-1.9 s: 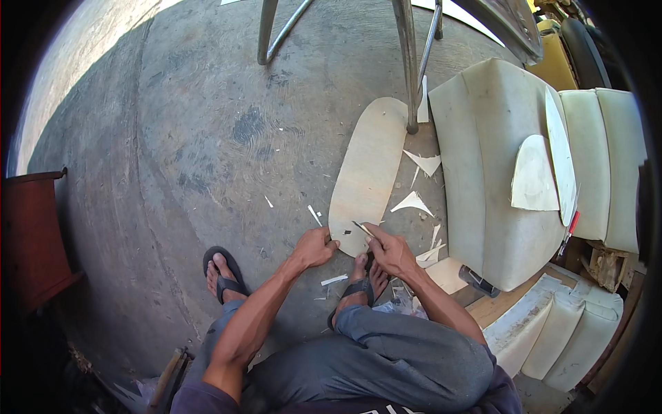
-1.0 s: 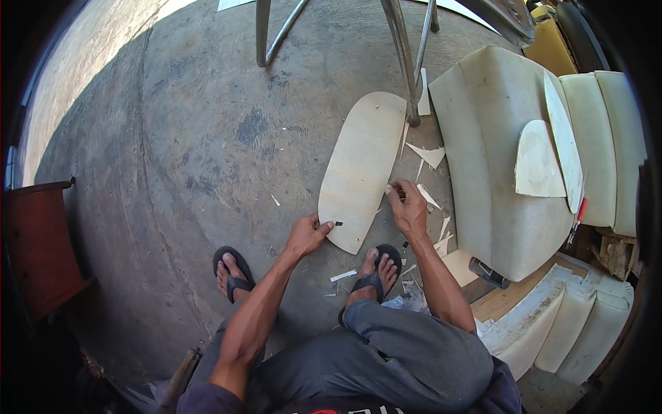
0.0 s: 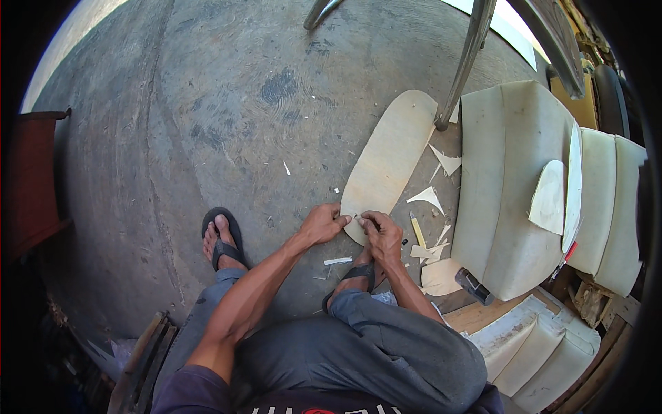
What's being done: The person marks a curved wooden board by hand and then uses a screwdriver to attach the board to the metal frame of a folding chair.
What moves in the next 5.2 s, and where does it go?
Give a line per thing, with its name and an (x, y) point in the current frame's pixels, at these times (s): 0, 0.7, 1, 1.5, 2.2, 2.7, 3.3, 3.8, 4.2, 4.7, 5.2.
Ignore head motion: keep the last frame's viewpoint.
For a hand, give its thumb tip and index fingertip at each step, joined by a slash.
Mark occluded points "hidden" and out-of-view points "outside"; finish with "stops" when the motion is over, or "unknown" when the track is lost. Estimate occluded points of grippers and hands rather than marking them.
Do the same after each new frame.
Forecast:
curved plywood board: (391, 160) (390, 161) (390, 162) (392, 161) (391, 161) (392, 162) (378, 128) (373, 124) (372, 132) (359, 183) (351, 201)
left hand: (349, 219)/(346, 213) (350, 219)/(347, 214) (350, 219)/(348, 213) (350, 219)/(349, 215) (353, 223)/(350, 212) (356, 221)/(347, 213) (339, 184)/(337, 179) (336, 184)/(333, 181) (325, 187)/(315, 185) (303, 217)/(302, 212) (307, 226)/(304, 217)
right hand: (364, 221)/(365, 217) (363, 220)/(364, 216) (361, 220)/(362, 218) (365, 219)/(365, 217) (361, 217)/(361, 220) (360, 218)/(363, 221) (344, 182)/(350, 186) (339, 181)/(349, 188) (329, 180)/(333, 151) (308, 214)/(303, 192) (309, 226)/(303, 209)

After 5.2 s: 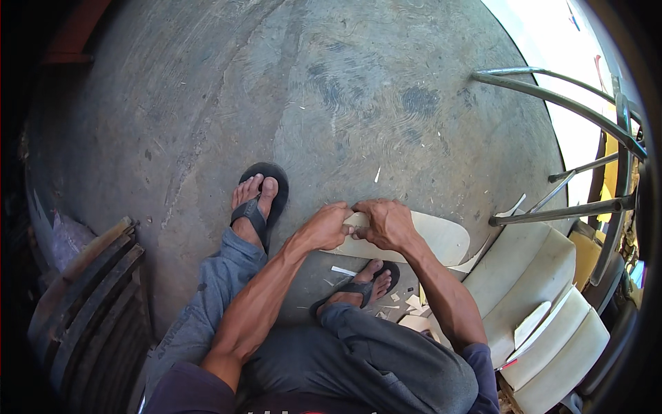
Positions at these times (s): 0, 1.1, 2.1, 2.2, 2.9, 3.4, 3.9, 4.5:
curved plywood board: (405, 235) (435, 231) (441, 234) (442, 234) (442, 228) (412, 203) (461, 251) (556, 346)
metal folding chair with brown seat: (595, 145) (595, 145) (595, 145) (595, 145) (595, 145) (595, 145) (595, 145) (582, 116)
yellow utility knife: hidden hidden (394, 250) (393, 250) (414, 284) (419, 292) stops
left hand: (351, 229)/(351, 219) (378, 230)/(372, 219) (379, 235)/(378, 227) (379, 235)/(379, 228) (382, 222)/(380, 215) (344, 197)/(335, 187) (492, 139)/(488, 121) (542, 143)/(535, 120)
right hand: (357, 233)/(358, 213) (427, 270)/(431, 271) (388, 260)/(384, 248) (388, 260)/(383, 248) (406, 285)/(410, 280) outside (445, 308)/(459, 289) (507, 381)/(514, 368)

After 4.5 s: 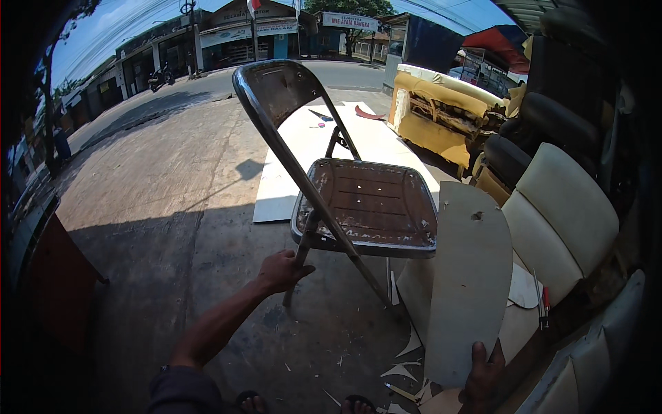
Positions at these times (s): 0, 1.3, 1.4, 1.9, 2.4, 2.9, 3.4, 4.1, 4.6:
curved plywood board: (471, 279) (306, 57) (299, 40) (393, 62) (282, 72) (257, 80) (276, 76) (281, 76) (304, 107)
metal folding chair with brown seat: (346, 197) (335, 259) (326, 254) (268, 256) (294, 248) (295, 253) (298, 250) (302, 255) (301, 258)
left hand: (309, 271)/(299, 267) (188, 112)/(221, 122) (206, 94)/(244, 98) (164, 132)/(201, 152) (131, 128)/(169, 165) (137, 128)/(201, 158) (189, 214)/(207, 165) (196, 215)/(222, 169) (194, 211)/(209, 176)

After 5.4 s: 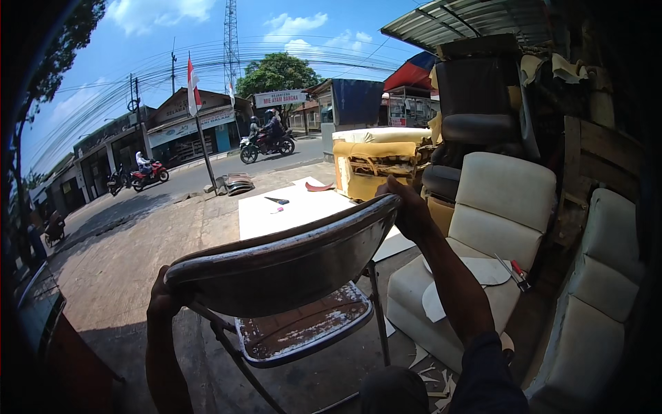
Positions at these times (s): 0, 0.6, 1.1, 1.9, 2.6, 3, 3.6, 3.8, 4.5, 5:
curved plywood board: (279, 236) (284, 232) (280, 232) (286, 218) (293, 220) (309, 222) (307, 205) (292, 207) (275, 191) (284, 195)
metal folding chair with brown seat: (295, 310) (284, 310) (279, 314) (272, 314) (283, 315) (291, 314) (294, 305) stops
left hand: (187, 294)/(179, 270) (212, 297)/(213, 264) (213, 299)/(201, 266) (219, 295)/(208, 271) (227, 298)/(227, 272) (256, 301)/(254, 277) (252, 315)/(253, 269) (236, 318)/(237, 268) (230, 320)/(238, 306) (238, 315)/(241, 306)
right hand: (390, 175)/(382, 200) (411, 172)/(398, 192) (419, 175)/(411, 191) (437, 160)/(420, 179) (416, 162)/(413, 184) (398, 163)/(390, 172) (396, 166)/(386, 161) (389, 165)/(380, 161) (395, 160)/(383, 155) (400, 160)/(389, 153)

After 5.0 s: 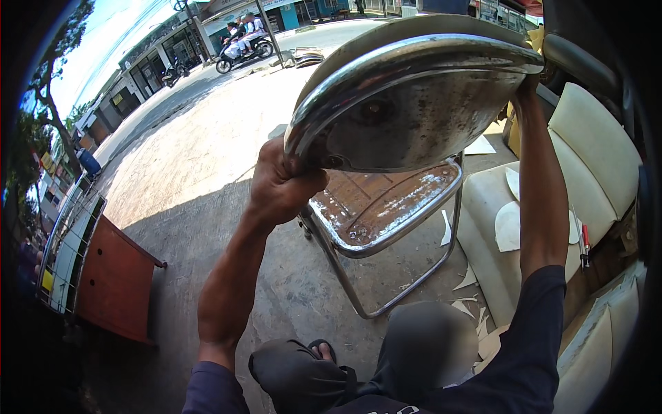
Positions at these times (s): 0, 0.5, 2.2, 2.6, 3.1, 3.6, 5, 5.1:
curved plywood board: (398, 31) hidden hidden hidden (408, 31) (440, 61) (503, 101) (517, 109)
metal folding chair with brown seat: (385, 174) (390, 185) hidden (400, 191) (426, 174) (431, 165) (366, 146) (373, 155)
left hand: (320, 175)/(328, 161) (255, 157)/(259, 153) unknown
right hand: (526, 45)/(512, 33) (507, 300)/(507, 298) (501, 389)/(501, 390) (477, 325)/(478, 325) (468, 293)/(469, 293) (416, 206)/(418, 189) (498, 211)/(458, 186) (500, 207)/(460, 190)

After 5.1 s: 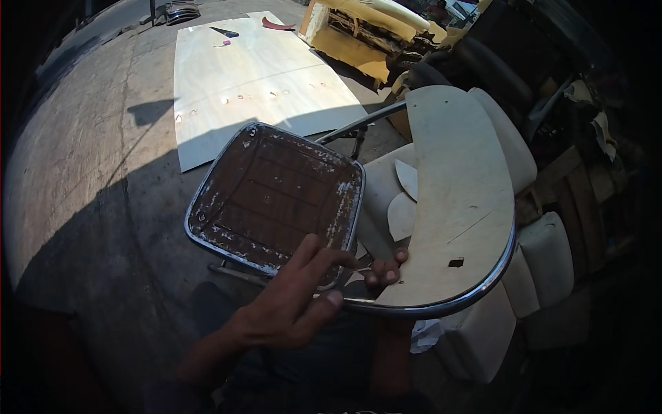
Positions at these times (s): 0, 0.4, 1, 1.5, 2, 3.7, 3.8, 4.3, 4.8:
curved plywood board: (458, 197) (453, 193) (453, 197) (453, 198) (452, 193) (402, 171) (401, 171) (394, 154) (393, 153)
metal folding chair with brown seat: (310, 207) (308, 204) (315, 205) (301, 208) (300, 208) (387, 218) (386, 218) (387, 212) (387, 212)
left hand: (344, 310)/(357, 263) (374, 255)/(380, 248) (393, 246)/(384, 248) (289, 215)/(290, 205) (272, 217)/(278, 198) (355, 284)/(358, 268) (355, 284)/(359, 269) (353, 280)/(354, 268) (345, 280)/(347, 242)
right hand: (430, 269)/(400, 254) (429, 268)/(398, 258) (421, 263)/(392, 255) (420, 271)/(391, 258) (422, 268)/(392, 258) (355, 266)/(358, 223) (351, 266)/(355, 223) (344, 268)/(340, 222) (347, 273)/(348, 218)

